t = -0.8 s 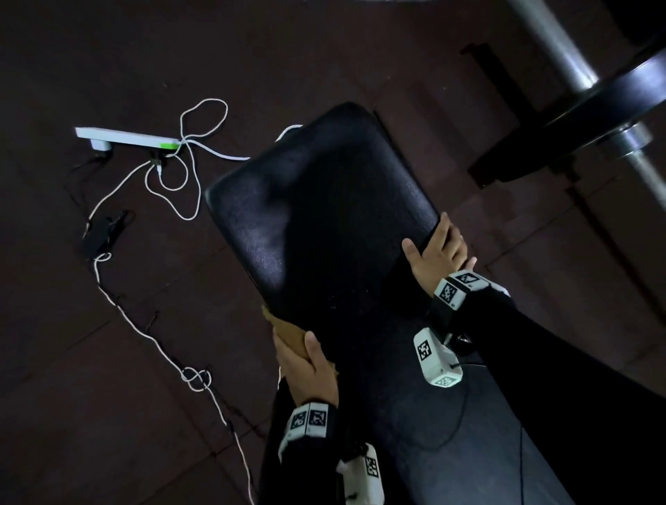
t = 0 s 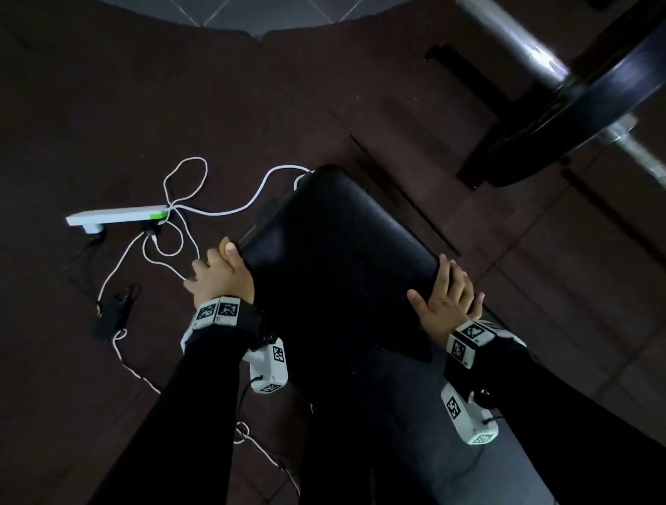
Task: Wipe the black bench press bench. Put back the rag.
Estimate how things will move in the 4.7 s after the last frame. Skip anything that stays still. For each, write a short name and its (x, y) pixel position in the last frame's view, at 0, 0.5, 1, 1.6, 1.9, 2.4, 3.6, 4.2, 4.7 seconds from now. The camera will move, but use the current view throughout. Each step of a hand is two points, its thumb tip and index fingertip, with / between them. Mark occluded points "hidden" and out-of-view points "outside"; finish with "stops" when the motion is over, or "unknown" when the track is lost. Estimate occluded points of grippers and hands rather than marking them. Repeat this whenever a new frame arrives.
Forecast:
mustard-brown rag: (225, 248) (299, 190) (359, 228) (437, 276) (479, 301) (458, 327) outside hidden hidden
left hand: (227, 245)/(213, 252) (305, 199)/(286, 188) (366, 183)/(349, 170) (432, 257)/(422, 243) (472, 309)/(474, 268) (383, 326)/(387, 290) outside unknown
right hand: (410, 287)/(444, 255) (410, 288)/(444, 255) (408, 287)/(443, 255) (491, 321)/(495, 300) (500, 295)/(497, 281) (463, 302)/(470, 282) outside unknown

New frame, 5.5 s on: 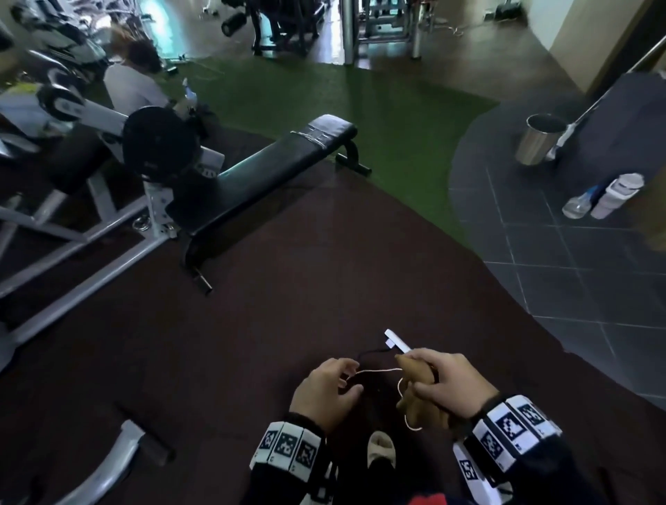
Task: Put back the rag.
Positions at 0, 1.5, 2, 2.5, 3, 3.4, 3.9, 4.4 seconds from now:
mustard-brown rag: (418, 393) (414, 136) (472, 92) (497, 68) (555, 58) (610, 47) (661, 31) outside
left hand: (362, 388)/(363, 368) (395, 128)/(400, 124) (454, 85)/(458, 84) (482, 55)/(487, 56) (541, 47)/(546, 48) (607, 34)/(616, 33) outside outside
right hand: (413, 391)/(397, 368) (413, 136)/(413, 126) (470, 92)/(472, 85) (496, 68)/(501, 62) (552, 57)/(558, 53) (609, 45)/(619, 42) (657, 32)/outside outside

